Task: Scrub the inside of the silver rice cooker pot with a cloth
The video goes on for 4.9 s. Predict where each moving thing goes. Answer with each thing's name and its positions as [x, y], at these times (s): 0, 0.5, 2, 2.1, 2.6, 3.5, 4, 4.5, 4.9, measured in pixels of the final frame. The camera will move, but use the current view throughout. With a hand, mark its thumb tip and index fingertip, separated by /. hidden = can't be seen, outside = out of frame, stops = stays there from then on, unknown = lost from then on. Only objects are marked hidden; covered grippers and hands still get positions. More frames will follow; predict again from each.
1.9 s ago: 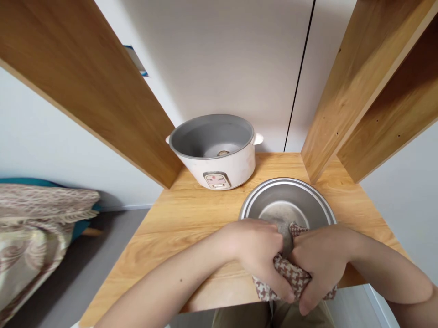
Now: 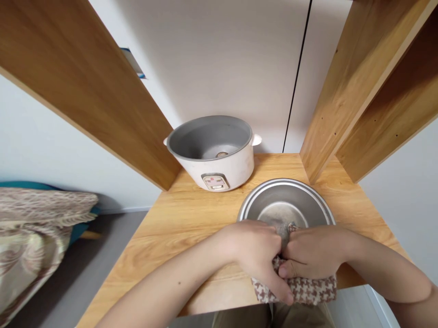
brown houndstooth cloth: [296, 285] [291, 275] [285, 280] [290, 280] [290, 275] stops
left hand: [292, 309]/[265, 275] [290, 313]/[268, 275] [293, 280]/[264, 258] [291, 283]/[264, 259] [294, 318]/[265, 275] [293, 316]/[271, 276] stops
right hand: [277, 275]/[295, 276] [305, 317]/[313, 292] [301, 325]/[313, 290] [308, 324]/[319, 289] [297, 313]/[319, 291] [296, 315]/[307, 289] [300, 315]/[306, 287] [298, 317]/[314, 292] [300, 318]/[315, 291]

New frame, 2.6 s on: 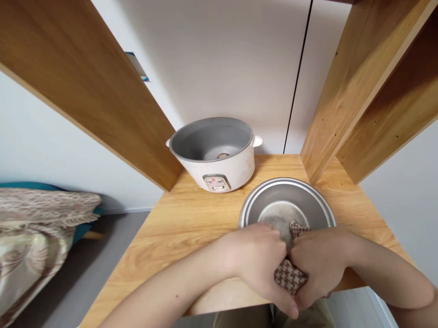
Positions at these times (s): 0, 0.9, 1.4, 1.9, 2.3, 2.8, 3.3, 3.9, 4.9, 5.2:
right hand: [298, 314]/[319, 292] [297, 315]/[307, 290] [300, 316]/[307, 288] [298, 318]/[315, 293] [301, 318]/[316, 292] [302, 318]/[313, 291] [301, 320]/[312, 290] [301, 319]/[309, 286] [303, 318]/[311, 287] [302, 317]/[313, 287]

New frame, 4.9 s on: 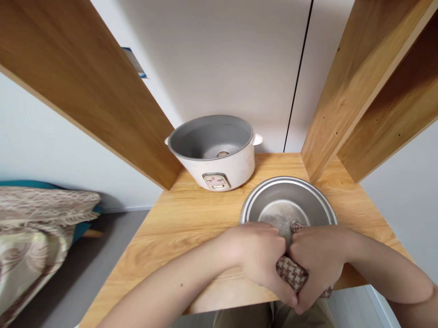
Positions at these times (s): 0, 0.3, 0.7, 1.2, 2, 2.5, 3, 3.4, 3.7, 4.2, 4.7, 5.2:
brown houndstooth cloth: [292, 272] [292, 271] [291, 271] [291, 271] [291, 271] [291, 271] [288, 280] [293, 269] [289, 277] [293, 276] stops
left hand: [297, 313]/[270, 274] [297, 313]/[269, 275] [297, 312]/[271, 273] [296, 312]/[270, 274] [296, 313]/[270, 275] [296, 313]/[269, 273] [305, 279]/[269, 267] [298, 286]/[267, 266] [293, 278]/[267, 260] [297, 321]/[270, 281] stops
right hand: [303, 318]/[312, 286] [303, 317]/[313, 286] [302, 316]/[312, 285] [301, 315]/[313, 287] [303, 315]/[312, 284] [299, 317]/[317, 289] [294, 314]/[315, 291] [310, 318]/[324, 286] [305, 320]/[322, 288] [301, 318]/[314, 288] [302, 318]/[310, 287] [302, 318]/[309, 285]

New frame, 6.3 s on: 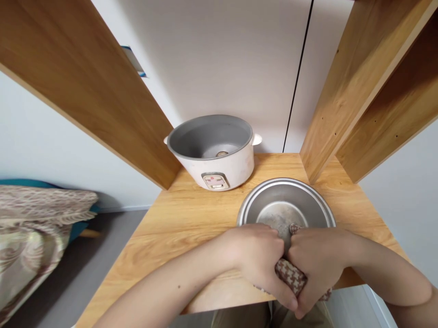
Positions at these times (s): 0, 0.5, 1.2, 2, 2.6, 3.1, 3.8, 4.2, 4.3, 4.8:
left hand: [296, 317]/[267, 279] [297, 316]/[268, 279] [296, 315]/[269, 279] [298, 309]/[268, 275] [295, 271]/[266, 255] [291, 321]/[269, 281] [294, 316]/[268, 280] stops
right hand: [301, 322]/[309, 288] [302, 325]/[311, 287] [300, 321]/[311, 290] [305, 323]/[317, 291] [309, 325]/[326, 293] [304, 317]/[314, 290] [305, 324]/[311, 288] [304, 323]/[308, 288] stops

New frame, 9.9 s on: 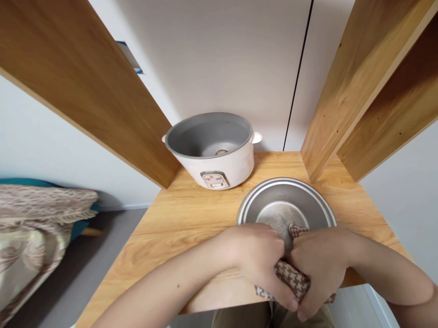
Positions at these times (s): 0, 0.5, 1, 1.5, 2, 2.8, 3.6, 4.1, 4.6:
left hand: [296, 318]/[269, 280] [295, 316]/[268, 281] [293, 318]/[272, 281] [290, 317]/[268, 277] [289, 320]/[263, 276] [286, 305]/[268, 268] [289, 304]/[268, 270] stops
right hand: [307, 325]/[319, 296] [304, 321]/[315, 292] [299, 326]/[310, 289] [296, 327]/[302, 294] [284, 321]/[288, 291] [301, 324]/[316, 292] [298, 322]/[317, 291] [297, 322]/[314, 289] [299, 325]/[309, 285]

